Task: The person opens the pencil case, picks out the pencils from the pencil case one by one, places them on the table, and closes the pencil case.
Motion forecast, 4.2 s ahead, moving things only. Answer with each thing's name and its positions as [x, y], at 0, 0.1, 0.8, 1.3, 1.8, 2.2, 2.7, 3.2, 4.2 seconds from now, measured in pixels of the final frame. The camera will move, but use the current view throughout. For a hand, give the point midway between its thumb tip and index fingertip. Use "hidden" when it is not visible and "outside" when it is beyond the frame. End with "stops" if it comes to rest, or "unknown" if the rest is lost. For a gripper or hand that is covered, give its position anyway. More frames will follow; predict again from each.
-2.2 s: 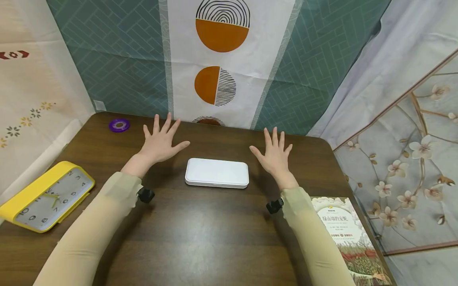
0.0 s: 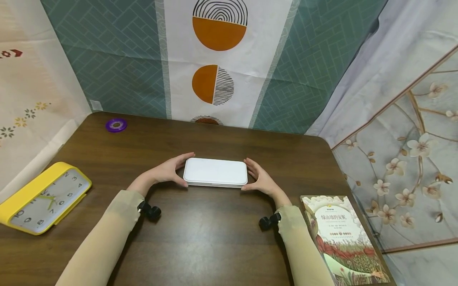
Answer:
white pencil case: [215, 172] [215, 172] [215, 172] [216, 172] [216, 172] [216, 173] [217, 172] [216, 169] [216, 162]
left hand: [189, 169] [189, 169] [190, 169] [190, 170] [190, 168] [190, 171] [189, 168] [189, 154] [190, 139]

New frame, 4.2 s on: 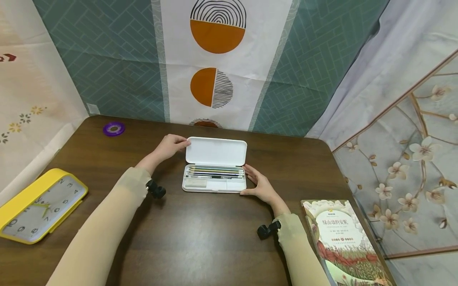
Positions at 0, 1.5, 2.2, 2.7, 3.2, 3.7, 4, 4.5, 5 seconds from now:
left hand: [188, 143] [188, 147] [188, 146] [188, 146] [189, 147] [188, 146] [185, 142] [195, 138] [218, 161]

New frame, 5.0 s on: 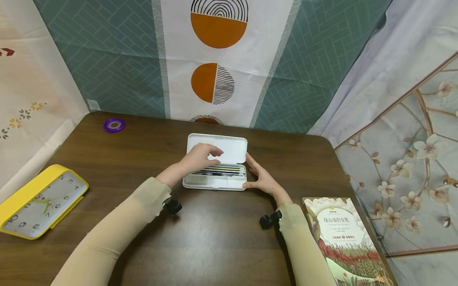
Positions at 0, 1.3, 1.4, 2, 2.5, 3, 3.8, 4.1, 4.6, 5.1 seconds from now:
dark blue pencil: hidden hidden hidden hidden hidden hidden [218, 171] [218, 171] [213, 164] [197, 146]
left hand: [219, 158] [217, 171] [217, 170] [217, 170] [218, 171] [218, 171] [219, 172] [219, 172] [215, 163] [193, 147]

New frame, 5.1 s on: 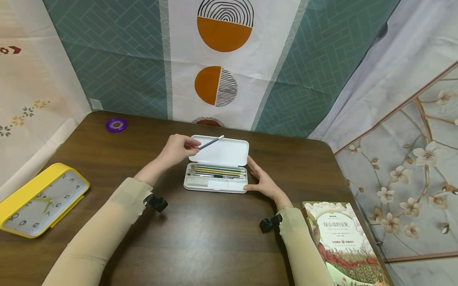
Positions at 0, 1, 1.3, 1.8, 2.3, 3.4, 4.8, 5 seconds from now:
dark blue pencil: [200, 148] [169, 162] [169, 164] stops
left hand: [196, 148] [171, 156] [171, 158] [174, 159] [176, 153] [217, 171] stops

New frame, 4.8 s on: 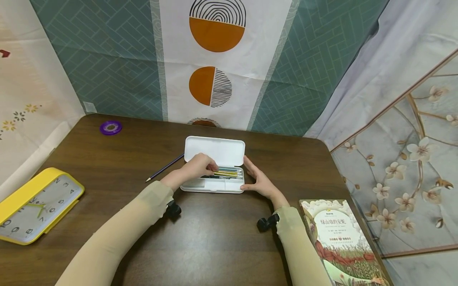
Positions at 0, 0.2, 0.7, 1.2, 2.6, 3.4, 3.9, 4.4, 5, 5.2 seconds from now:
yellow pencil: [215, 172] [214, 172] [213, 167] [202, 156] [165, 159] [165, 162] stops
left hand: [213, 173] [214, 172] [211, 167] [195, 156] [162, 157] [165, 160] [164, 158] [189, 155] [216, 167] [217, 169]

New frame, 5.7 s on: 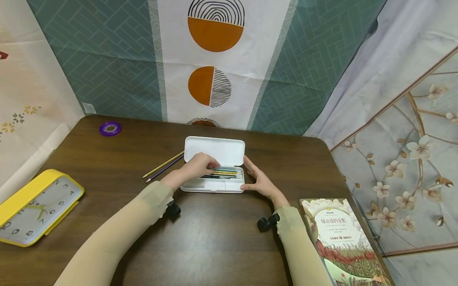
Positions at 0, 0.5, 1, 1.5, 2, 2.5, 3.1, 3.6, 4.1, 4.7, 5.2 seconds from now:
teal green pencil: [215, 169] [216, 170] [215, 171] [215, 171] [214, 170] [208, 158] [172, 142] [160, 149] [163, 156] stops
left hand: [214, 170] [214, 169] [214, 170] [214, 171] [213, 169] [203, 157] [167, 141] [156, 147] [159, 153] stops

